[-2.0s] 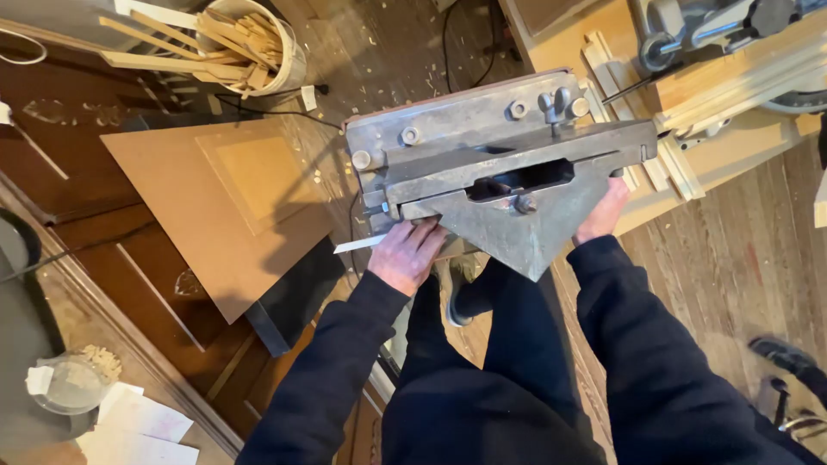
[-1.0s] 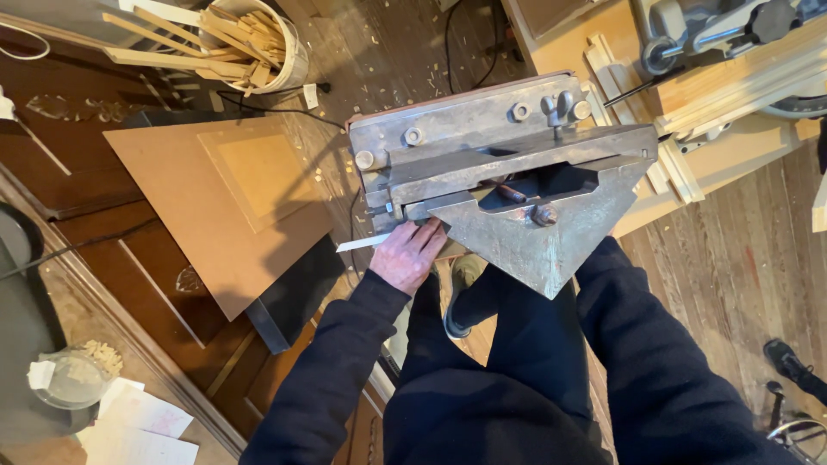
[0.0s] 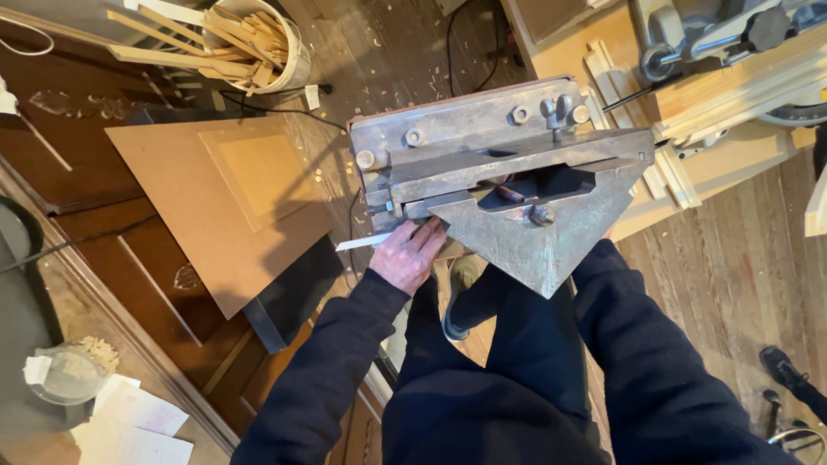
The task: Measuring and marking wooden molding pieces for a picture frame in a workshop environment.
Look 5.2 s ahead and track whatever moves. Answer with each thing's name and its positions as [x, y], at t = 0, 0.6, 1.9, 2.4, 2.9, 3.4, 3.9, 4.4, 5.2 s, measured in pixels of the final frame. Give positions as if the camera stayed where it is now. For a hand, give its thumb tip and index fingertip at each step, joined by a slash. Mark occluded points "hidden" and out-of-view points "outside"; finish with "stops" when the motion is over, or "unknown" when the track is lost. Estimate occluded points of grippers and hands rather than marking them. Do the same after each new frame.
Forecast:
short mitered wooden molding piece: [366, 242] [362, 241] [424, 377] [449, 403] outside [682, 462] [737, 340] [728, 294] [733, 351]
short mitered wooden molding piece: [625, 124] [625, 124] [591, 144] [611, 199] outside outside [757, 334] [718, 223] [723, 273]
teal pencil: hidden [592, 198] [609, 228] [632, 255] outside outside outside outside [820, 362]
left hand: [424, 252]/[441, 230] [426, 248]/[444, 225] [427, 384]/[425, 372] [463, 388]/[461, 346] [590, 452]/[612, 386] outside/[749, 382] [798, 384]/[791, 202] [728, 353]/[767, 272] [746, 428]/[821, 376]
right hand: [588, 183]/[592, 182] [587, 169]/[583, 172] [603, 201]/[615, 192] [614, 238]/[627, 226] outside outside outside [690, 354]/[741, 352] [664, 359]/[721, 373]

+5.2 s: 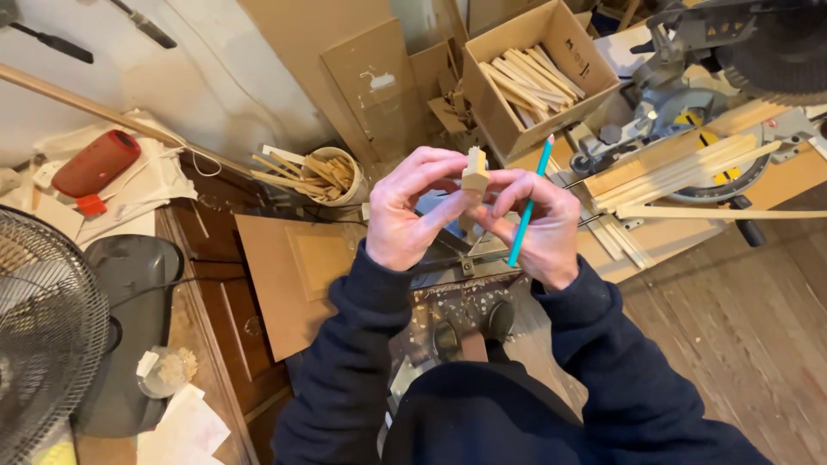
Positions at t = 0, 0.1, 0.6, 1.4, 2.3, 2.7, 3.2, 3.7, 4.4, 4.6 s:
short mitered wooden molding piece: [473, 182] [472, 183] [461, 180] [495, 163] [463, 174] [450, 194] [461, 226] [489, 276] [519, 369] [498, 373]
short mitered wooden molding piece: [478, 167] [477, 167] [464, 162] [505, 145] [469, 159] [456, 189] [468, 222] [501, 265] [535, 361] [515, 359]
teal pencil: [531, 203] [529, 199] [528, 202] [537, 192] [503, 208] [516, 253] [548, 298] [617, 311] [672, 416] [635, 382]
left hand: [471, 198]/[469, 163] [468, 198]/[468, 165] [459, 195]/[459, 165] [478, 186]/[469, 156] [473, 201]/[462, 149] [457, 192]/[446, 150] [461, 230]/[469, 193] [502, 300]/[504, 259] [511, 383]/[515, 331] [508, 402]/[512, 355]
right hand: [475, 212]/[497, 214] [475, 212]/[494, 211] [471, 216]/[484, 201] [481, 202]/[500, 170] [466, 217]/[469, 194] [472, 250]/[480, 217] [495, 285]/[508, 255] [527, 319]/[542, 266] [578, 403]/[567, 374] [540, 374]/[554, 343]

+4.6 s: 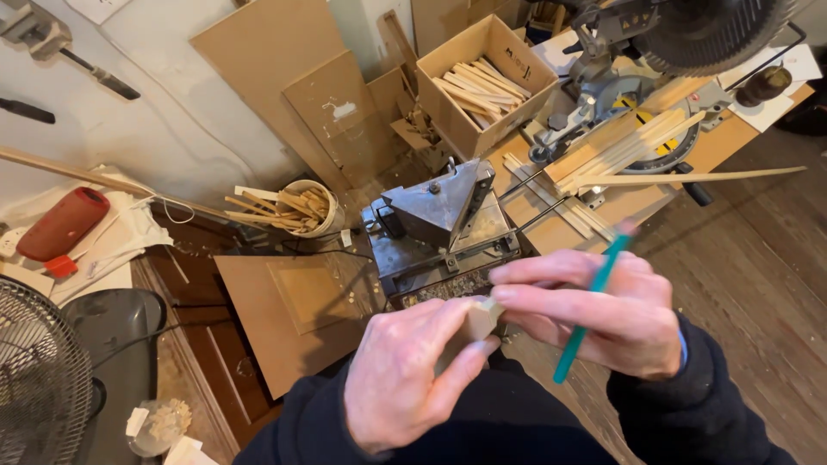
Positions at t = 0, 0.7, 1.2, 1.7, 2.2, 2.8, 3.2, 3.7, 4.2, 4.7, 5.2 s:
short mitered wooden molding piece: [476, 325] [478, 371] [477, 382] [477, 383] [475, 418] [480, 430] [485, 433] [489, 447] [538, 308] [522, 116] [458, 112]
short mitered wooden molding piece: [488, 310] [498, 341] [499, 352] [502, 350] [495, 399] [501, 427] [506, 441] [512, 457] [559, 305] [699, 199] [711, 207]
teal pencil: [592, 305] [599, 340] [603, 353] [604, 340] [595, 327] [589, 327] [605, 333] [604, 353] [616, 355] [758, 227] [760, 229]
left hand: [489, 352]/[486, 308] [498, 383]/[500, 360] [498, 387]/[499, 368] [501, 382]/[497, 368] [499, 396]/[520, 374] [509, 419]/[531, 402] [518, 423]/[538, 408] [523, 439]/[543, 422] [563, 308]/[561, 277] [539, 91]/[537, 84] [527, 70]/[506, 55]
right hand: [513, 319]/[518, 285] [521, 350]/[519, 319] [523, 361]/[524, 341] [514, 361]/[522, 340] [531, 353]/[532, 308] [546, 389]/[548, 357] [557, 394]/[565, 367] [562, 413]/[562, 390] [565, 351]/[580, 318] [710, 234]/[707, 213] [727, 231]/[720, 211]

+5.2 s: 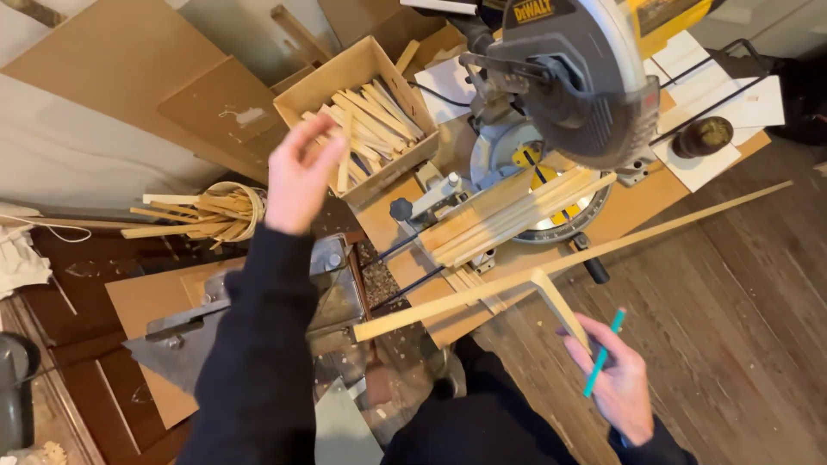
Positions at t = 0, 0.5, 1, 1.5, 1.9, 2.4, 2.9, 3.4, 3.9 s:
short mitered wooden molding piece: [562, 313] [532, 335] [542, 358] [595, 347] outside outside outside outside outside
long wooden molding strip: [575, 258] [575, 258] [579, 264] [559, 329] [436, 453] outside [346, 448] outside outside
teal pencil: [603, 353] [576, 380] [583, 401] [649, 403] [591, 464] outside outside outside outside
left hand: [341, 143]/[328, 117] [443, 363]/[461, 351] [431, 311]/[406, 273] [421, 380]/[425, 377] outside outside outside outside outside
right hand: [569, 347]/[572, 319] [541, 375]/[539, 343] [553, 395]/[539, 368] [615, 386]/[595, 361] outside/[521, 453] outside outside outside outside

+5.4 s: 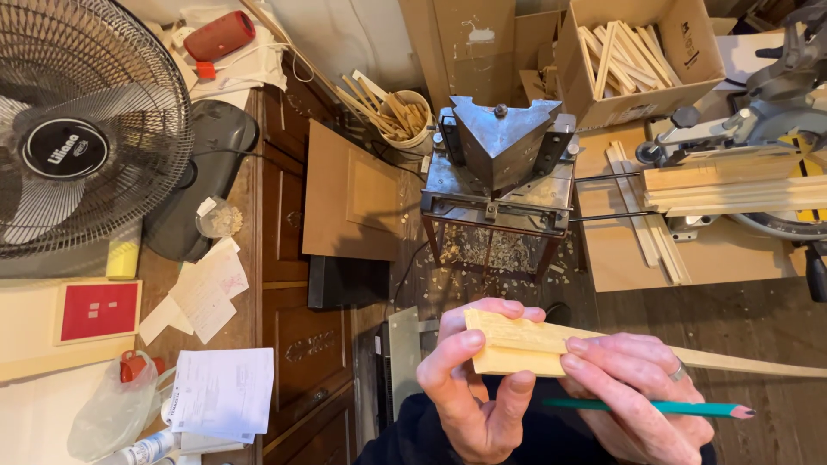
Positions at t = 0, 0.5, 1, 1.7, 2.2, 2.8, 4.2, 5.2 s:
short mitered wooden molding piece: [519, 360] [520, 363] [518, 366] [516, 363] [492, 350] [493, 354] [506, 363] [503, 364]
long wooden molding strip: [620, 346] [624, 345] [624, 345] [622, 347] [633, 351] [642, 354] [612, 369] [608, 367]
teal pencil: [649, 407] [650, 409] [647, 410] [648, 405] [615, 372] [614, 377] [619, 378] [601, 377]
left hand: [531, 371]/[473, 331] [536, 379]/[472, 331] [535, 381]/[480, 331] [534, 380]/[473, 328] [526, 367]/[464, 312] [526, 367]/[472, 330] [551, 372]/[486, 319] [550, 369]/[483, 328]
right hand: [555, 369]/[577, 352] [553, 381]/[574, 356] [551, 384]/[570, 356] [548, 372]/[572, 349] [515, 372]/[519, 318] [516, 375]/[517, 323] [510, 373]/[512, 323] [498, 354]/[498, 329]

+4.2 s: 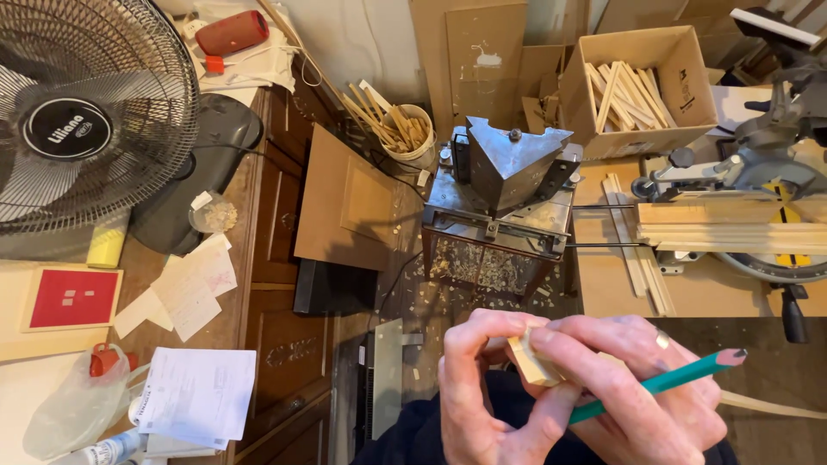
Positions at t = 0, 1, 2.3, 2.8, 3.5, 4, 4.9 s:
short mitered wooden molding piece: [538, 367] [535, 367] [541, 337] [547, 322] [513, 332] [491, 299] [500, 288]
long wooden molding strip: [646, 377] [642, 374] [705, 337] [719, 330] [698, 334] [664, 320] [664, 314]
teal pencil: [656, 385] [637, 383] [673, 384] [675, 341] [688, 342] [732, 378] [694, 350]
left hand: [579, 379]/[517, 322] [580, 375]/[515, 331] [517, 328]/[475, 290] [518, 303]/[467, 269] [595, 359]/[579, 305] [571, 323]/[559, 277] [575, 315]/[559, 270]
right hand: [539, 377]/[551, 325] [528, 357]/[536, 331] [607, 355]/[634, 335] [621, 362]/[620, 324] [639, 366]/[632, 327] [737, 359]/[666, 317] [654, 329]/[652, 311]

